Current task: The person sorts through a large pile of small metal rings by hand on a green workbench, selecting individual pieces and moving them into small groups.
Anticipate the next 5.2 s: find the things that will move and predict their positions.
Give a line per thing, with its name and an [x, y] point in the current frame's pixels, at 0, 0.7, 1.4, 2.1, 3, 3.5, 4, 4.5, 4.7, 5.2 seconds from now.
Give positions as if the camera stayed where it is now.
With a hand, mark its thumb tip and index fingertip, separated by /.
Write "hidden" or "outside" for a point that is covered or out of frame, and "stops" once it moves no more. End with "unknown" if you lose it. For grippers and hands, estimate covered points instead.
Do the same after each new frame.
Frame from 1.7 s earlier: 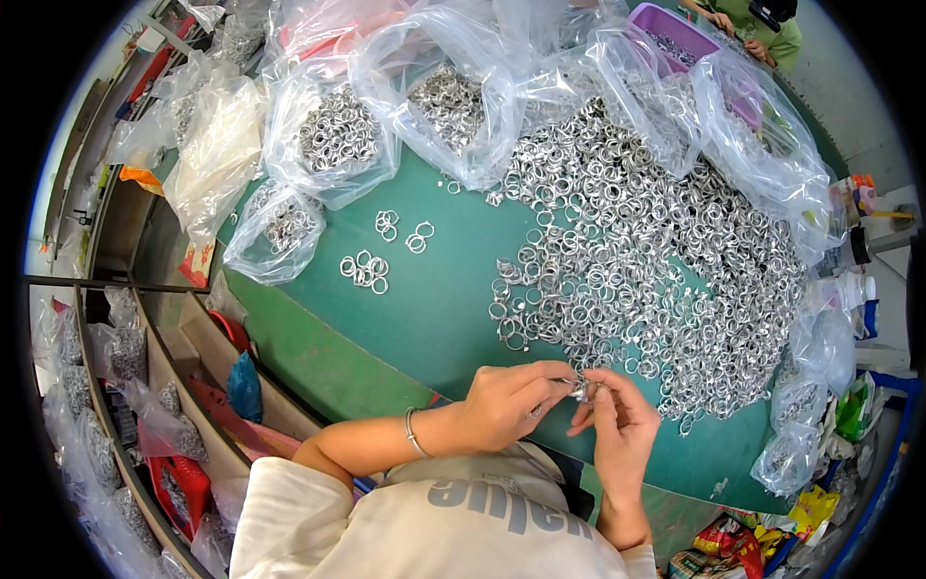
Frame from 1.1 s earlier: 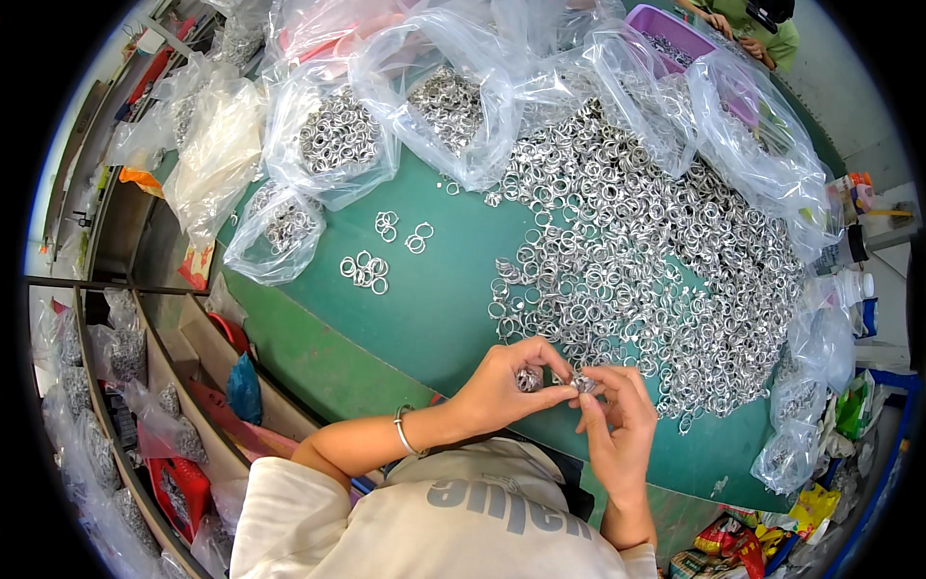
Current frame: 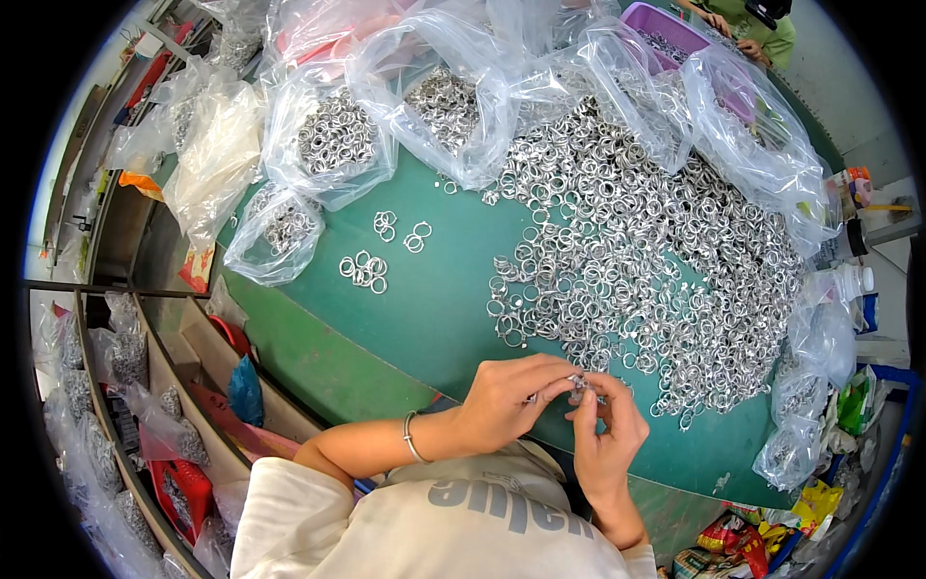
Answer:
handful of silver rings: [531, 398] [529, 388] [524, 393] [519, 405] [521, 394] [531, 378] [529, 390] [514, 400] stops
right hand: [584, 389]/[585, 375] [581, 379]/[581, 360] [584, 381]/[583, 365] [581, 403]/[584, 389] [575, 395]/[583, 373] [583, 384]/[579, 366] [594, 387]/[586, 371] [575, 402]/[575, 384] stops

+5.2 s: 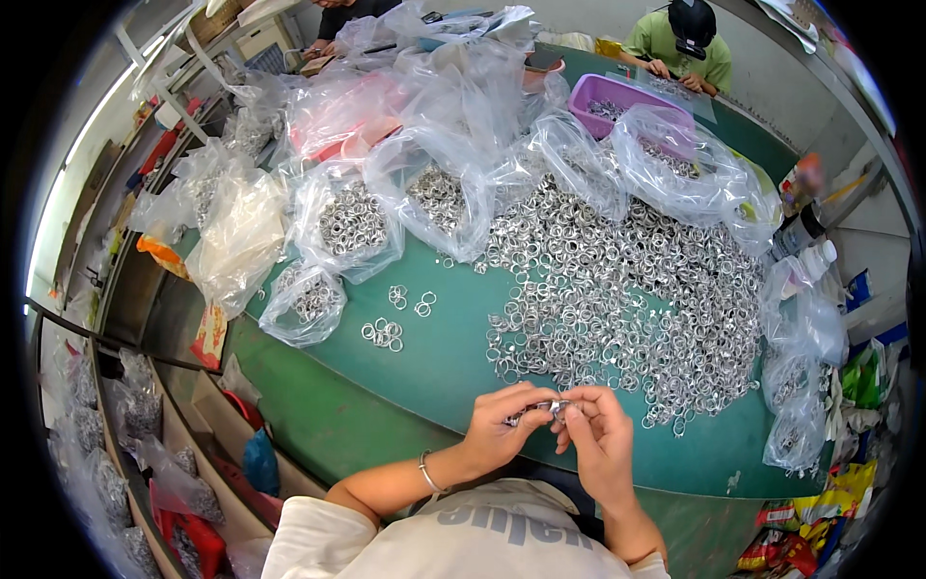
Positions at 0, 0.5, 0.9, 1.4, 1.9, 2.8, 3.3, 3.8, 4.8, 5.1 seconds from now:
handful of silver rings: [514, 418] [512, 419] [509, 427] [510, 416] [505, 440] [518, 427] [516, 428] [510, 427] [508, 388] [515, 383]
small bunch of silver rings: [557, 407] [561, 409] [558, 410] [561, 401] [563, 425] [561, 411] [561, 411] [559, 421] [556, 411] [580, 395]
left hand: [548, 409]/[553, 393] [550, 419]/[554, 396] [548, 414]/[555, 397] [545, 405]/[555, 396] [548, 431]/[555, 410] [558, 422]/[559, 395] [553, 420]/[565, 393] [551, 422]/[565, 407] [536, 375]/[537, 379] [540, 379]/[546, 369]
right hand: [561, 413]/[561, 393] [555, 422]/[561, 394] [550, 418]/[559, 396] [555, 407]/[557, 388] [551, 431]/[565, 404] [575, 397]/[574, 406] [568, 405]/[566, 414] [562, 426]/[563, 423] [557, 413]/[557, 405] [583, 400]/[576, 391]

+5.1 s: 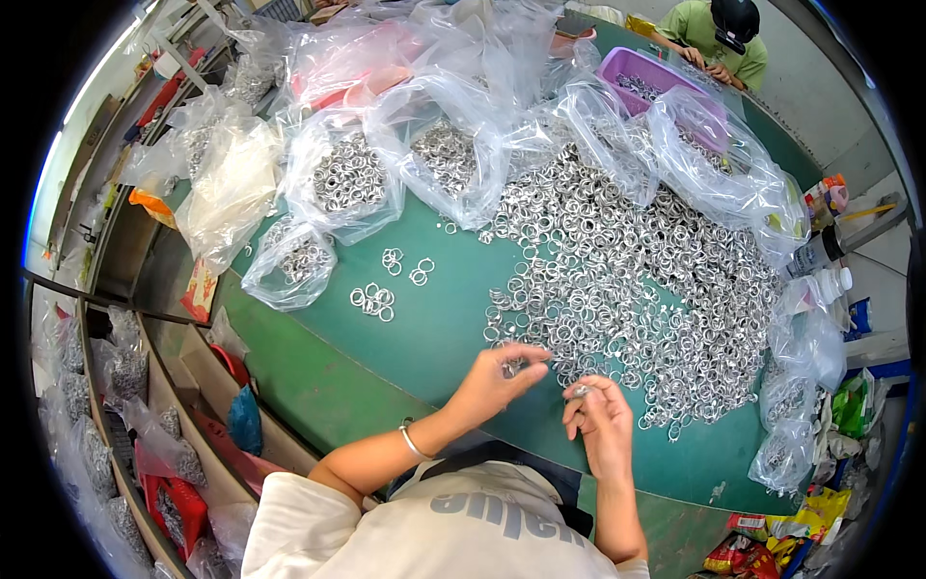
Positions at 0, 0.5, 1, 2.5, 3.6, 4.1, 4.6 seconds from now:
handful of silver rings: [512, 368] [532, 420] [520, 427] [553, 447] [554, 406] [547, 390] hidden
large pile of silver rings: [631, 282] [631, 278] [633, 290] [656, 298] [645, 292] [640, 279] [634, 274]
left hand: [540, 367]/[547, 355] [547, 389]/[568, 409] [530, 395]/[553, 397] [565, 415]/[568, 435] [581, 384]/[594, 389] [570, 363]/[578, 381] [574, 385]/[572, 409]
right hand: [583, 395]/[576, 384] [562, 371]/[575, 337] [563, 421]/[566, 393] [666, 376]/[673, 366] [636, 388]/[639, 368] [592, 389]/[595, 354] [558, 395]/[548, 356]

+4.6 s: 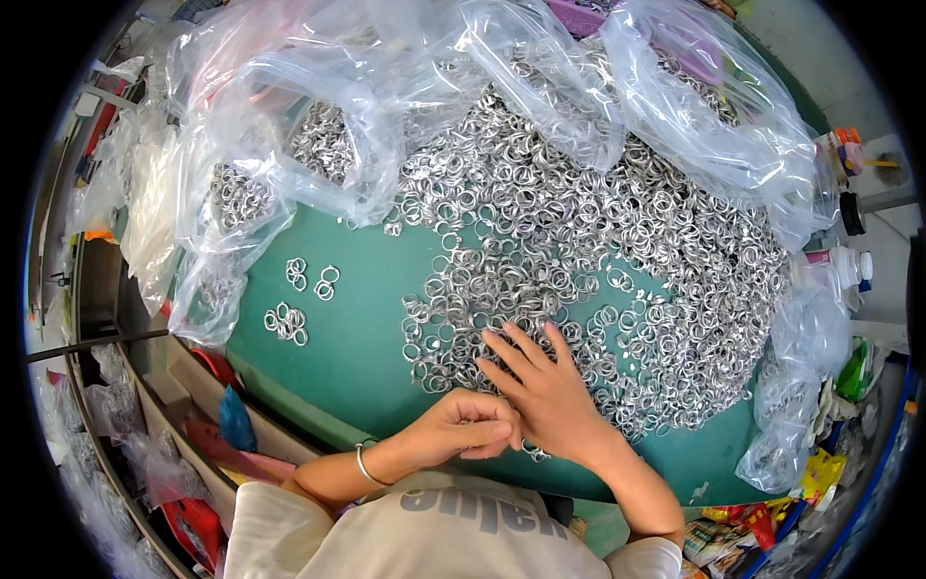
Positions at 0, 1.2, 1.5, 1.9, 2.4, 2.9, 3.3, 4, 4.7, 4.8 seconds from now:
handful of silver rings: hidden [473, 464] [478, 467] [476, 471] [464, 456] [456, 442] [419, 406] hidden hidden hidden
large pile of silver rings: [593, 268] [568, 265] [570, 268] [572, 279] [580, 279] [584, 284] [584, 284] [584, 284] [594, 273] [594, 272]
left hand: [507, 426]/[509, 448] [506, 487]/[512, 496] [508, 485]/[511, 494] [503, 485]/[496, 483] [492, 460]/[501, 469] [463, 413]/[497, 411] [418, 379]/[443, 379] [316, 175]/[329, 165] [497, 374]/[508, 358] [492, 375]/[500, 362]
right hand: [506, 409]/[487, 367] [486, 431]/[471, 390] [526, 403]/[523, 356] [501, 415]/[492, 373] [559, 418]/[561, 394] [555, 428]/[573, 402] [543, 431]/[541, 418] [529, 435]/[527, 424] [533, 384]/[540, 366] [532, 385]/[538, 372]

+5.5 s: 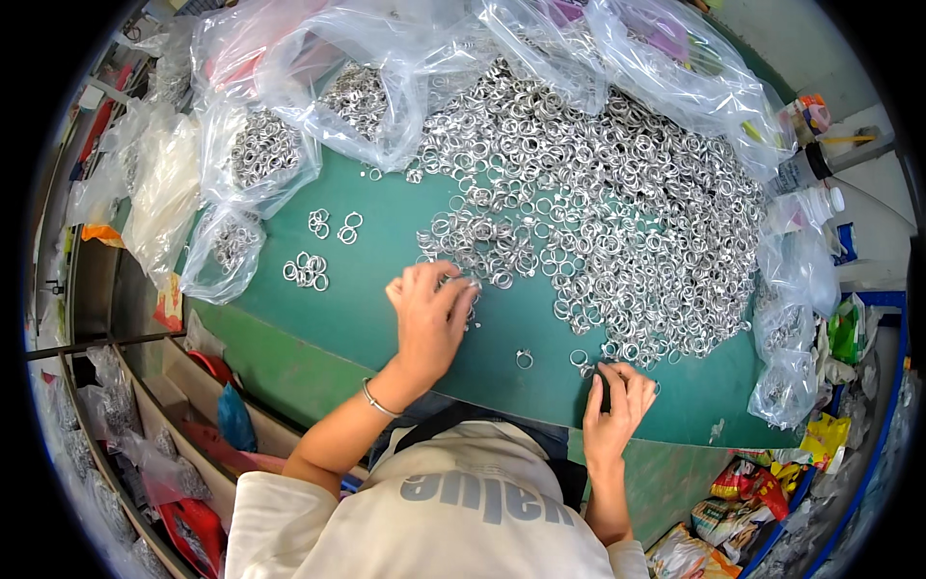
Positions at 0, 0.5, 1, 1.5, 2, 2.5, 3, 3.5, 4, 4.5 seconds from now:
large pile of silver rings: [596, 210] [595, 210] [601, 221] [625, 220] [635, 223] [632, 221] [624, 218] [633, 220] stops
left hand: [470, 297]/[470, 283] [435, 270]/[437, 248] [511, 385]/[529, 365] [593, 367]/[629, 359] [601, 373]/[630, 358] [568, 353]/[600, 339] [540, 322]/[571, 314] [621, 364]/[650, 345] [634, 366]/[667, 350] [592, 351]/[616, 337]
right hand: [592, 378]/[598, 364] [566, 380]/[575, 362] [577, 394]/[582, 387] [667, 391]/[687, 377] [652, 378]/[666, 361] [678, 395]/[695, 382] [638, 378]/[649, 350] [664, 358]/[676, 346] [683, 388]/[699, 375] [673, 380]/[676, 374]

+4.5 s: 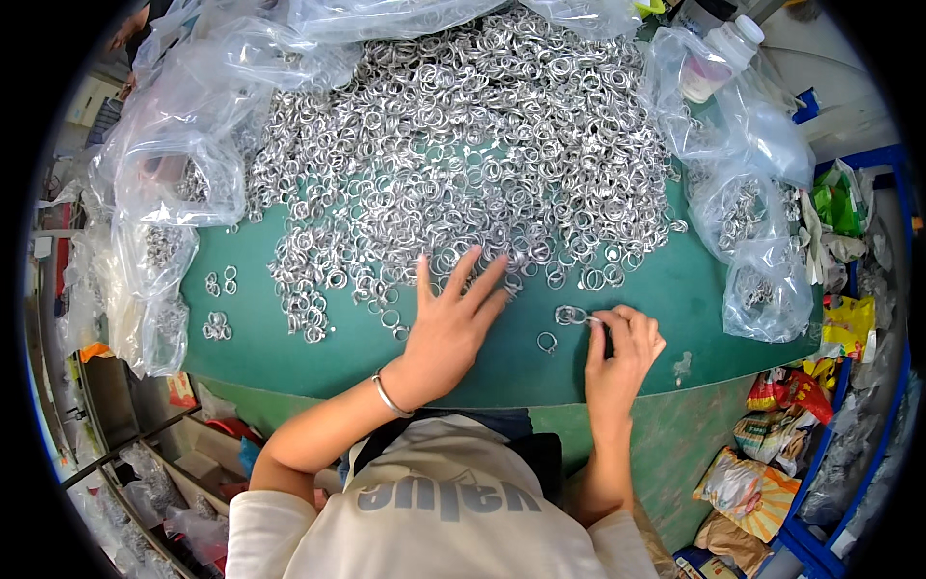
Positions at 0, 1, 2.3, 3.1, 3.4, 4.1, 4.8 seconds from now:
silver ring: [546, 342] [534, 329] [563, 326] stops
silver ring: [570, 314] [577, 289] [585, 343] hidden hidden hidden hidden
silver ring: hidden hidden hidden [623, 312] [656, 315] [649, 318] [642, 324]
left hand: [477, 317]/[503, 293] [528, 345]/[541, 322] [532, 316]/[562, 287] [518, 308]/[537, 282] [526, 320]/[543, 293] [553, 270]/[557, 258] [532, 268]/[560, 239]
right hand: [599, 321]/[600, 314] [590, 288]/[593, 269] [601, 342]/[603, 334] [621, 317]/[626, 312] [654, 320]/[657, 320] [651, 317]/[657, 309] [627, 303]/[640, 284]

